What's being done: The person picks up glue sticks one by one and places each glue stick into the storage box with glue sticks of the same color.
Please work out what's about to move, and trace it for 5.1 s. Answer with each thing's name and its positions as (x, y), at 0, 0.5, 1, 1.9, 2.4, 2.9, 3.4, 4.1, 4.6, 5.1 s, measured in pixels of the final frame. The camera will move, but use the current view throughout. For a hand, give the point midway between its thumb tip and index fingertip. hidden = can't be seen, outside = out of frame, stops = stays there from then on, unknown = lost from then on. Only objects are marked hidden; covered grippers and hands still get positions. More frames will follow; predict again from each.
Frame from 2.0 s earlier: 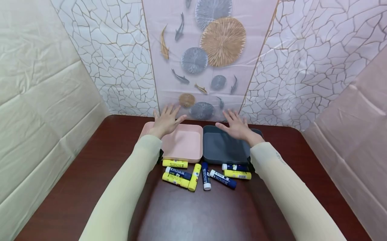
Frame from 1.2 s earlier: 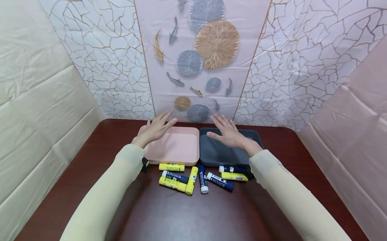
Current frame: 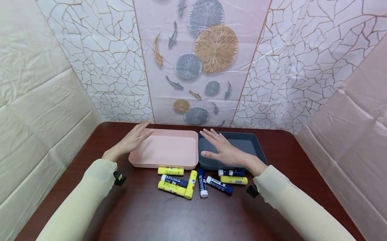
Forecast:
yellow glue stick: (172, 189) (172, 189) (172, 189) (172, 189) (172, 189) (172, 189) (172, 189) (170, 190) (167, 193) (165, 196)
left hand: (155, 126) (149, 131) (145, 135) (141, 144) stops
right hand: (205, 141) (202, 146) (198, 153) (191, 161) (183, 172) (177, 176) (173, 183) (170, 187) (170, 189) (168, 194)

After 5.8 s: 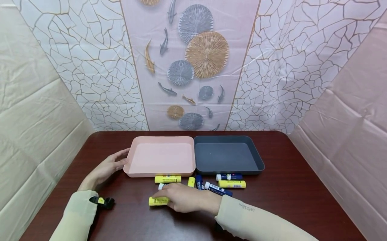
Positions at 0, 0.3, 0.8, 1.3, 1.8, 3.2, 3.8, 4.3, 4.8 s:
yellow glue stick: (161, 202) (164, 192) (176, 174) (189, 164) (204, 155) (215, 142) (214, 142) (213, 144) (213, 147)
right hand: (165, 199) (168, 190) (179, 173) (192, 163) (206, 155) (219, 141) (218, 140) (217, 142) (217, 145)

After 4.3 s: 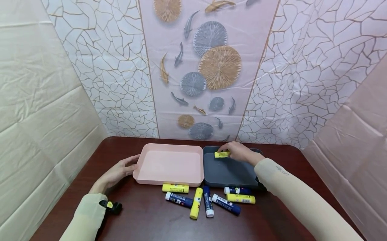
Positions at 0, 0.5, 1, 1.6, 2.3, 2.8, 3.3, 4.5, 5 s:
right hand: (227, 153) (226, 155) (227, 154) (230, 147) (232, 144) (230, 150) (230, 160) (223, 188) (220, 198)

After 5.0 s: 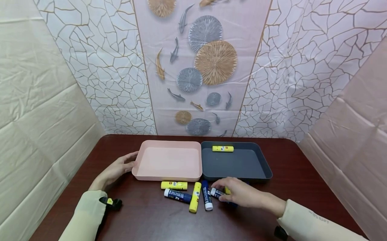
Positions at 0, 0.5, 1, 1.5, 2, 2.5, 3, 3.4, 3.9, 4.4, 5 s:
blue glue stick with white end: (220, 195) (219, 194) (218, 194) (219, 185) (220, 183) (220, 180) (220, 175) (219, 169) (217, 162) (212, 155) (205, 145)
right hand: (218, 192) (217, 195) (217, 193) (217, 184) (217, 181) (219, 178) (219, 174) (217, 168) (216, 161) (211, 155) (205, 145)

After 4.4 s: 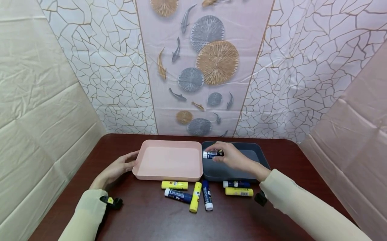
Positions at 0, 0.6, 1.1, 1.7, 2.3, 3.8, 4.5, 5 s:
blue glue stick with white end: (213, 155) (206, 145) (201, 142) (194, 141) (187, 141) (173, 147) (173, 153) (174, 153)
right hand: (212, 155) (206, 145) (201, 141) (195, 140) (188, 140) (175, 146) (176, 152) (177, 151)

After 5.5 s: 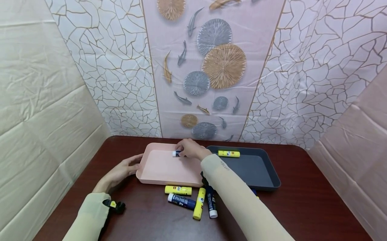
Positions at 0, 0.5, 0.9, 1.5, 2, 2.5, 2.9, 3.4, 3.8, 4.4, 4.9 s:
yellow glue stick: (257, 198) (257, 198) (257, 198) (257, 198) (257, 198) (257, 198) (257, 198) (257, 198) (245, 203) (246, 210) (246, 210)
right hand: (181, 152) (185, 148) (193, 147) (214, 153) (229, 161) (243, 171) (248, 184) (246, 194) (246, 197) (244, 203) (242, 205)

